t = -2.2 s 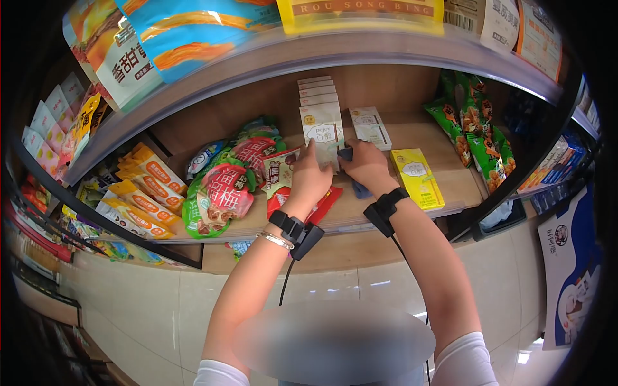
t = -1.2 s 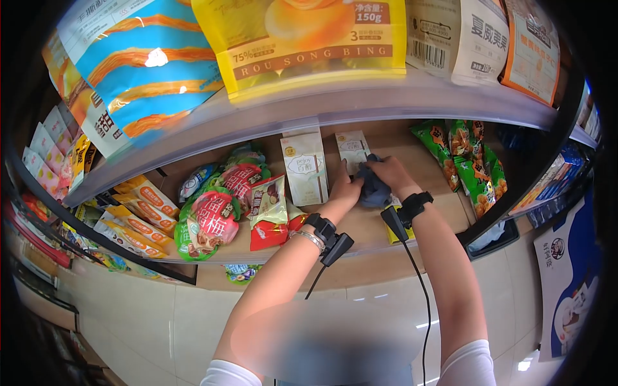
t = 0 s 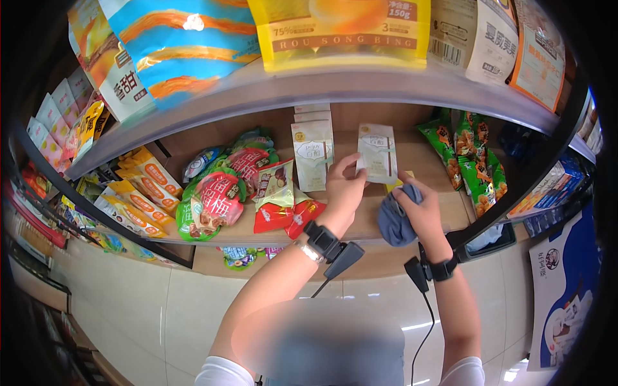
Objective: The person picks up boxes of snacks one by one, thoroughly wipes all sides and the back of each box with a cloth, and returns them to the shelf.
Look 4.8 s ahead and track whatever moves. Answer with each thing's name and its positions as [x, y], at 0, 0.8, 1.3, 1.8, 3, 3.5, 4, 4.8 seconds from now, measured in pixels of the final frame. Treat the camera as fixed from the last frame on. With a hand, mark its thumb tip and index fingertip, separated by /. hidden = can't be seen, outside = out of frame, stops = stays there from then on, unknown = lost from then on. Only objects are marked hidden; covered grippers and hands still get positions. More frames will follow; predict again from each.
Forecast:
blue-gray cloth: [397, 217] [344, 304] [300, 279] [297, 286] [290, 310] [295, 300] [300, 281] [304, 288]
white Pejoy snack box: [377, 154] [318, 293] [298, 298] [301, 299] [291, 284] [295, 290] [297, 306] [292, 291]
left hand: [365, 171]/[360, 156] [313, 306]/[320, 287] [298, 308]/[306, 294] [302, 309]/[309, 295] [274, 282]/[296, 281] [279, 283]/[300, 282] [296, 296]/[301, 283] [288, 290]/[286, 274]
right hand: [393, 193]/[399, 177] [334, 296]/[339, 285] [307, 293]/[297, 272] [305, 291]/[296, 273] [304, 312]/[289, 297] [305, 307]/[293, 290] [310, 286]/[301, 270] [307, 295]/[299, 277]

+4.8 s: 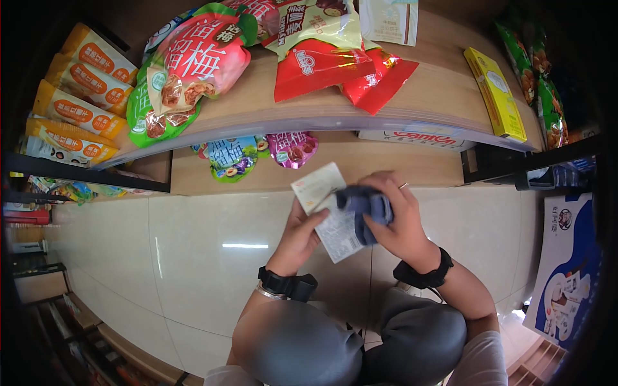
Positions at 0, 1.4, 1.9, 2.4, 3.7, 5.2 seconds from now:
blue-gray cloth: [366, 209] [344, 226] [335, 251] [357, 215] [376, 238] [485, 72]
white Pejoy snack box: [330, 212] [343, 219] [331, 207] [320, 205] [345, 213] [445, 18]
left hand: [326, 212]/[316, 184] [331, 220]/[330, 183] [322, 207]/[320, 185] [309, 201]/[304, 180] [369, 233]/[325, 171] [432, 111]/[413, 59]
right hand: [368, 222]/[359, 191] [348, 235]/[339, 213] [347, 255]/[331, 239] [359, 225]/[355, 204] [364, 257]/[363, 224] [476, 49]/[476, 36]

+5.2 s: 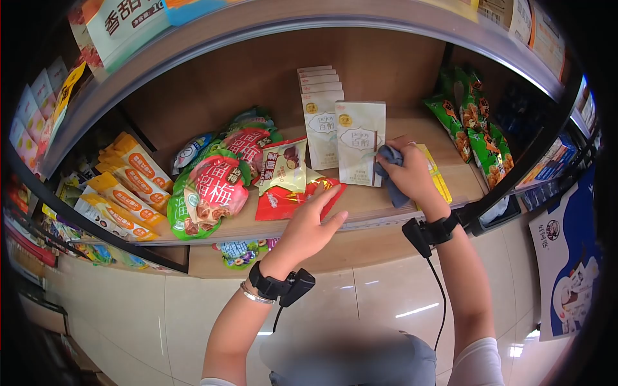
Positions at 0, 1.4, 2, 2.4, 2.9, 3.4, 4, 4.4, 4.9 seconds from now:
blue-gray cloth: [391, 172] [440, 192] [431, 214] [417, 240] [386, 273] [338, 270] [318, 270] [314, 299] [311, 276]
white Pejoy snack box: [360, 143] [332, 142] stops
yellow Pejoy snack box: [434, 176] [434, 176] [409, 169] [388, 185] [346, 278] [331, 285] [320, 293] [314, 284] [314, 287]
left hand: [344, 217]/[335, 186] [393, 207]/[388, 184] [421, 200]/[401, 165] [399, 213]/[386, 188] [340, 297]/[340, 268] [324, 300]/[332, 275] [295, 281]/[324, 284] [287, 277]/[313, 280] [292, 275]/[318, 277]
right hand: [381, 159]/[384, 146] [443, 169]/[448, 164] [434, 192]/[434, 187] [419, 226]/[420, 205] [379, 269]/[385, 246] [337, 275]/[335, 259] [322, 282]/[310, 262] [312, 307]/[297, 294] [312, 281]/[302, 269]

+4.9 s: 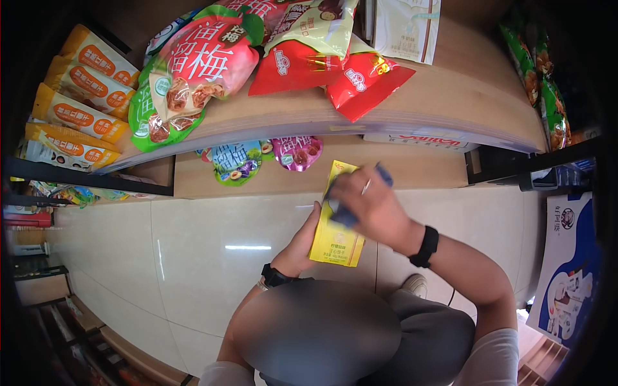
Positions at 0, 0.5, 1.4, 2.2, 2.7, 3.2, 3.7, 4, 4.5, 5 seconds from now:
blue-gray cloth: [350, 205] [378, 196] [339, 237] [366, 200] [349, 235] [356, 203] [365, 200] [349, 226] [381, 222] hidden
yellow Pejoy snack box: [341, 216] [347, 214] [344, 203] [337, 223] [334, 208] [349, 225] [347, 219] [341, 202] [340, 215] [386, 226]
left hand: [316, 199]/[350, 204] [337, 220]/[356, 210] [316, 191]/[346, 196] [324, 204]/[343, 204] [327, 193]/[333, 188] [351, 229]/[350, 199] [344, 220]/[344, 191] [331, 199]/[333, 182] [326, 216]/[332, 195] [373, 222]/[393, 201]
right hand: [349, 212]/[337, 194] [369, 202]/[367, 177] [346, 243]/[334, 227] [363, 197]/[365, 180] [343, 238]/[342, 219] [357, 212]/[352, 186] [365, 210]/[360, 183] [354, 233]/[346, 216] [375, 225]/[370, 203] [388, 242]/[384, 202]

